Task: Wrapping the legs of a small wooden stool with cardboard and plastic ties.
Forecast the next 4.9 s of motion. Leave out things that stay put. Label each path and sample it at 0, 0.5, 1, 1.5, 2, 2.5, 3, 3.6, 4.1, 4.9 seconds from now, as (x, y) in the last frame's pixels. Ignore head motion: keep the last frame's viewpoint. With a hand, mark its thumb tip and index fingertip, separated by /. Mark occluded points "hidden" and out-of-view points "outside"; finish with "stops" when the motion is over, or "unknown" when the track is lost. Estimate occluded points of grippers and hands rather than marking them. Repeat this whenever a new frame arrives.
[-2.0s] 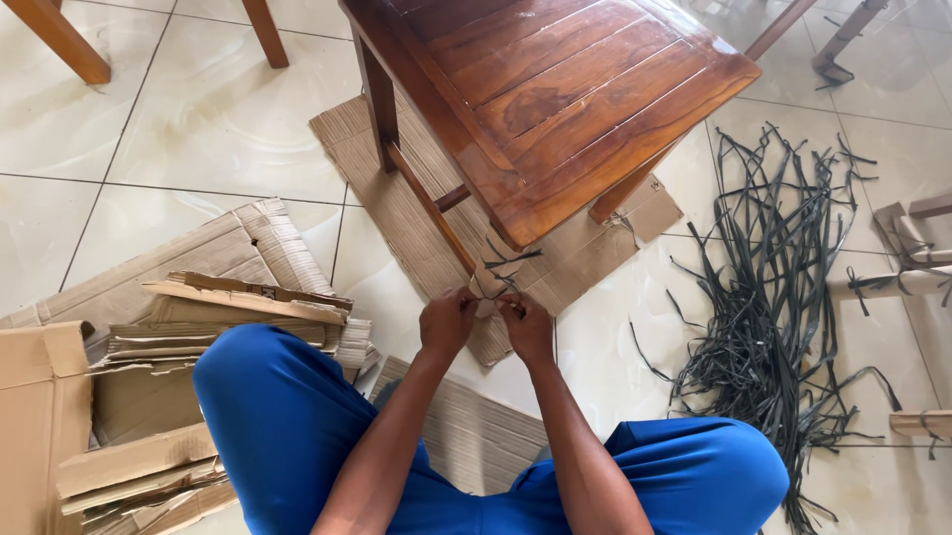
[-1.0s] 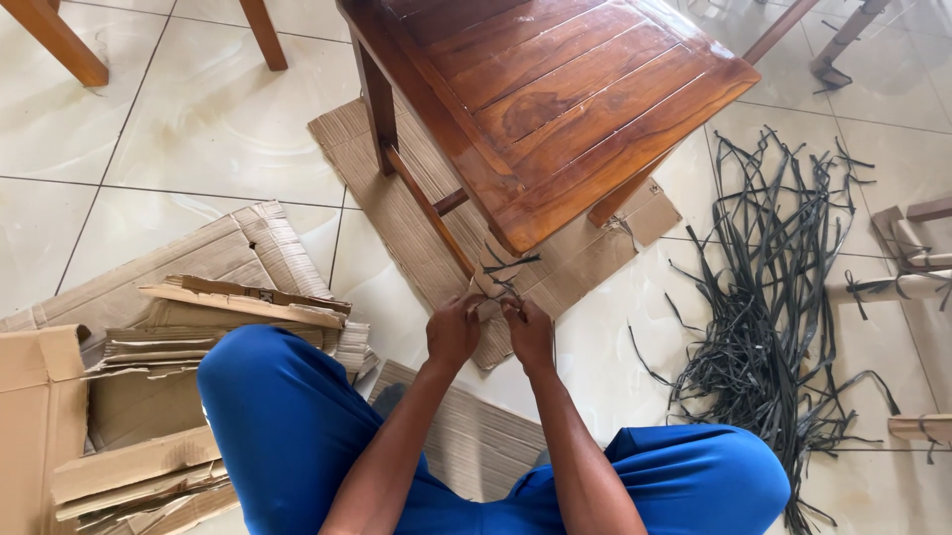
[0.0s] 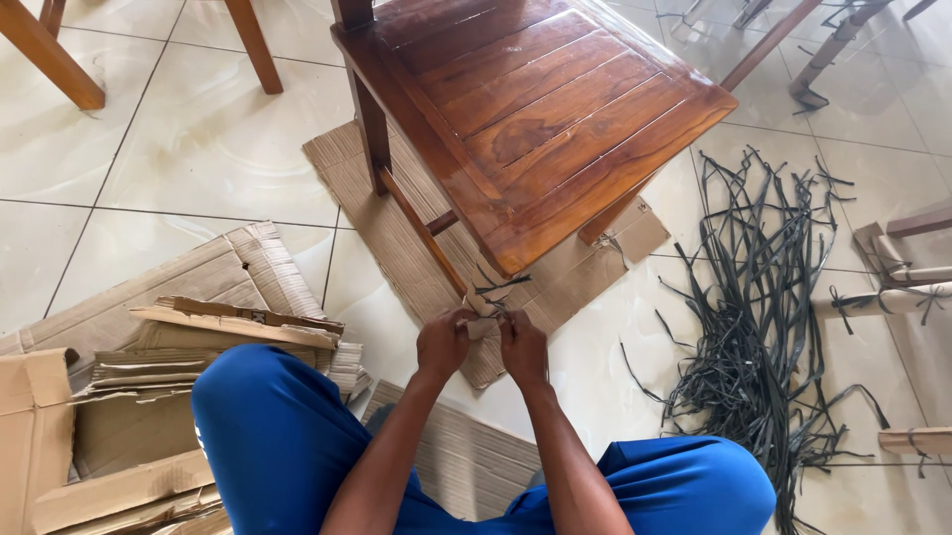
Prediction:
left hand: (462, 326)/(474, 316) (477, 324)/(481, 320) (481, 328)/(485, 324) (485, 339)/(486, 329) (477, 339)/(478, 330) (478, 325)/(473, 326) stops
right hand: (501, 316)/(505, 317) (489, 329)/(483, 337) (489, 335)/(487, 327) (488, 324)/(489, 323) (488, 327)/(488, 321) (488, 329)/(485, 320) (487, 328)/(486, 322) (491, 323)/(493, 318) (490, 329)/(486, 320) (501, 318)/(497, 324)

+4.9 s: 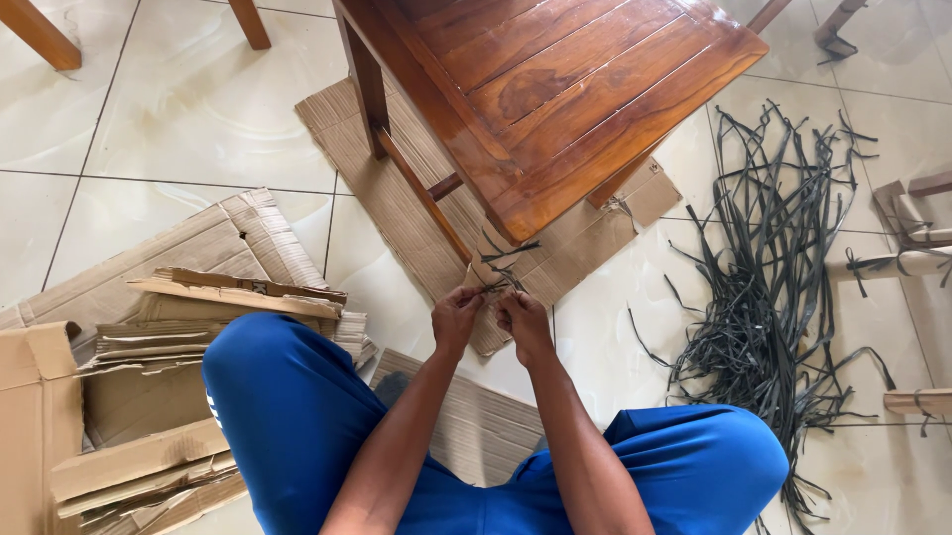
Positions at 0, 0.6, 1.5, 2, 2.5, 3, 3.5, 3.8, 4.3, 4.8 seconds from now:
black plastic tie strip: (495, 287) (495, 287) (510, 270) stops
black plastic tie strip: (665, 364) (665, 364) (665, 364) (665, 364) (665, 364) (665, 364) (675, 351) (666, 352) (628, 353) (606, 343)
left hand: (481, 295)/(479, 291) (485, 298)/(481, 298) (489, 314)/(486, 309) (513, 346)/(503, 344) (536, 357)/(532, 355) (552, 361)/(547, 359) (552, 356)/(546, 354) (555, 356)/(549, 354) (552, 354)/(548, 352) (539, 353)/(537, 341)
right hand: (504, 294)/(500, 300) (508, 286)/(504, 290) (475, 310)/(464, 306) (516, 329)/(507, 330) (560, 349)/(553, 350) (616, 349)/(632, 349) (635, 354)/(655, 340) (624, 360)/(637, 349) (579, 370)/(583, 359) (549, 370)/(552, 357)

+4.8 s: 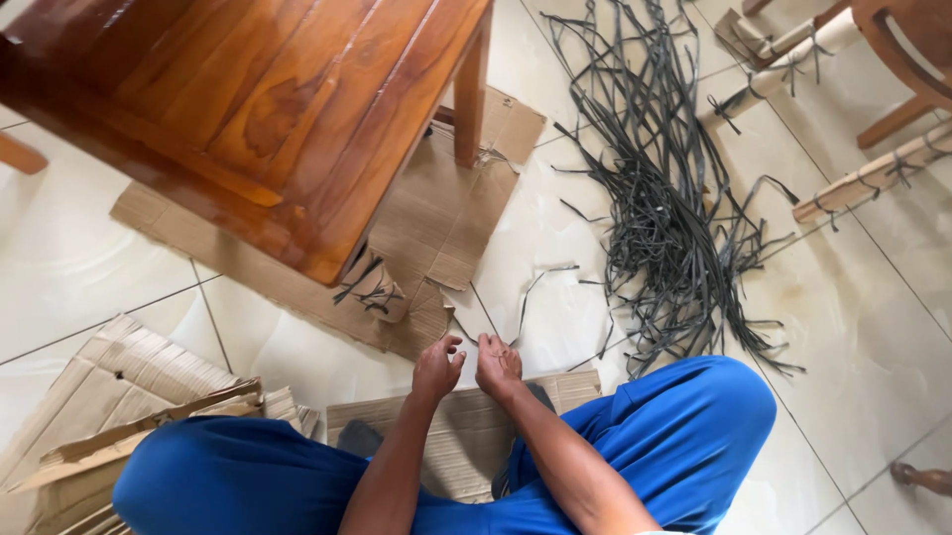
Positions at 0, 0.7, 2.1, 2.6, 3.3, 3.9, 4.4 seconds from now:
black plastic tie strip: (524, 308) (493, 346) (470, 300) (445, 306) (411, 308) (407, 321) (410, 334)
left hand: (464, 353)/(458, 341) (446, 354)/(443, 363) (380, 326)/(378, 312) (368, 312)/(364, 298) (365, 315)/(366, 317) (391, 330)/(390, 328) (409, 330)/(408, 331)
right hand: (484, 360)/(482, 345) (452, 367)/(451, 360) (471, 284)/(470, 287) (413, 280)/(417, 271) (423, 284)/(430, 285) (421, 333)/(422, 334) (417, 361)/(415, 359)

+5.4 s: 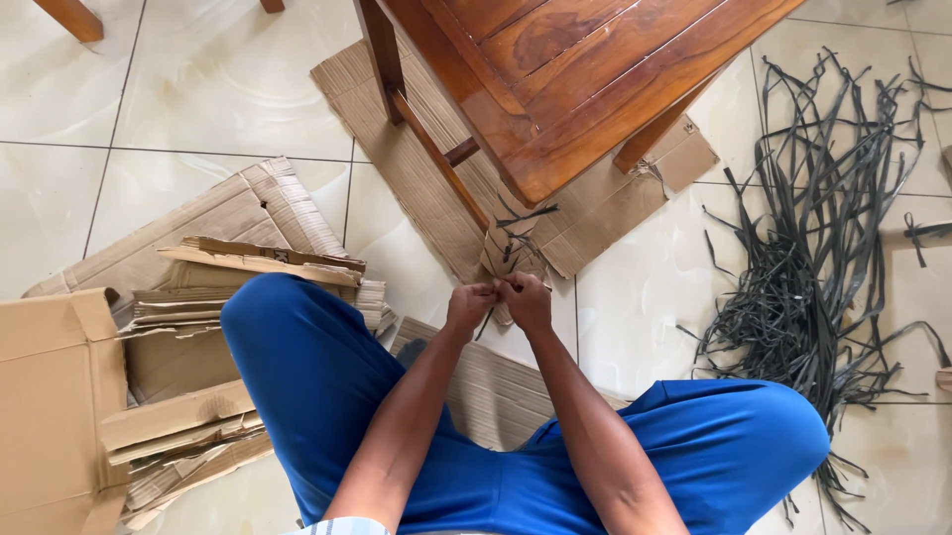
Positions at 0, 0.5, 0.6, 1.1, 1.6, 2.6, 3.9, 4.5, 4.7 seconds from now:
left hand: (500, 295)/(502, 290) (491, 288)/(488, 284) (490, 286)/(485, 284) (493, 279)/(484, 285) (483, 278)/(491, 284) (488, 288)/(486, 282) (471, 273)/(480, 269) (490, 290)/(490, 285) (498, 287)/(496, 285)
right hand: (500, 281)/(504, 279) (504, 292)/(496, 274) (506, 296)/(495, 278) (498, 290)/(498, 284) (502, 287)/(504, 285) (503, 292)/(496, 281) (517, 279)/(510, 274) (510, 290)/(512, 292) (501, 295)/(503, 301)

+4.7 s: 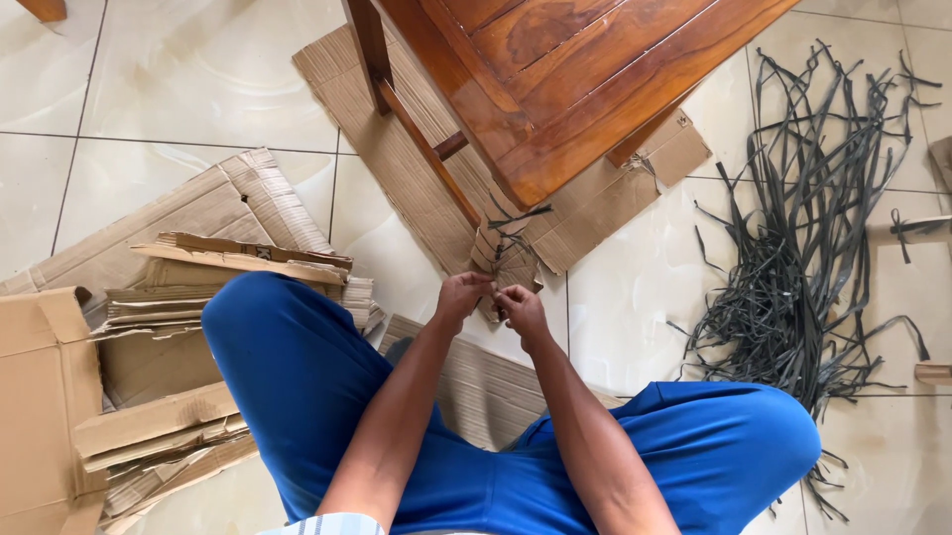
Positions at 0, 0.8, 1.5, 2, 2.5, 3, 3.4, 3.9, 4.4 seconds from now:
left hand: (492, 284)/(490, 282) (493, 294)/(496, 286) (471, 270)/(480, 271) (485, 271)/(487, 273) (485, 270)/(488, 277) (485, 269)/(487, 280) (483, 279)/(481, 273) stops
right hand: (495, 292)/(497, 299) (498, 275)/(499, 277) (495, 281)/(492, 274) (495, 280)/(494, 271) (495, 279)/(500, 275) (493, 283)/(492, 276) (494, 286)/(490, 277) (491, 282)/(494, 274) (498, 273)/(500, 275)

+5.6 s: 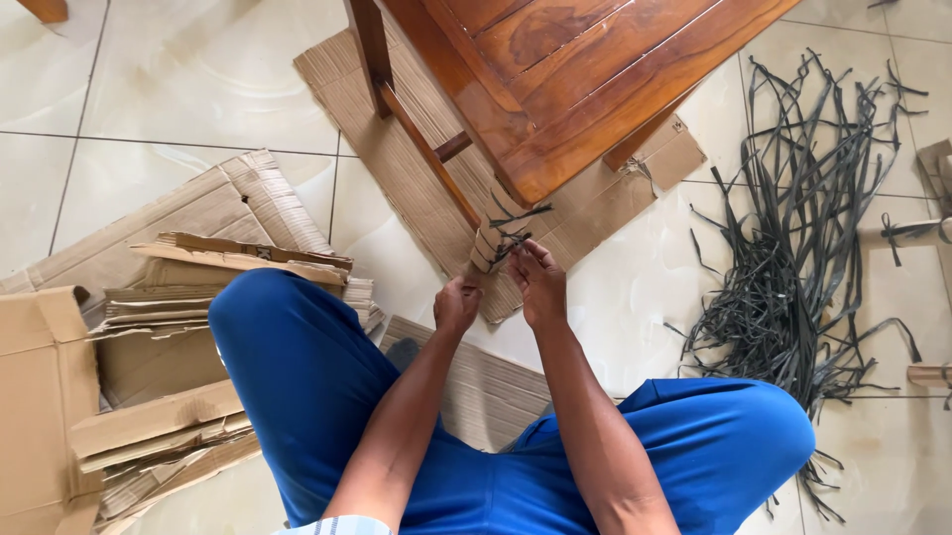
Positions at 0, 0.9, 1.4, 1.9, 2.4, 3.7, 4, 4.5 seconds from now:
black plastic tie strip: hidden (679, 348) (687, 342) (682, 295) (560, 281) (549, 271) (516, 230) (500, 232)
left hand: (481, 290)/(475, 284) (498, 298)/(496, 293) (518, 309)/(514, 305) (518, 310)/(514, 307) (505, 308)/(499, 320) (481, 289)/(480, 287) (469, 237)/(469, 227) (459, 248)/(470, 233)
right hand: (524, 252)/(525, 242) (573, 275)/(570, 272) (643, 309)/(672, 309) (621, 306)/(633, 304) (507, 328)/(502, 320) (558, 273)/(551, 273) (528, 241)/(527, 240) (512, 243)/(502, 230)

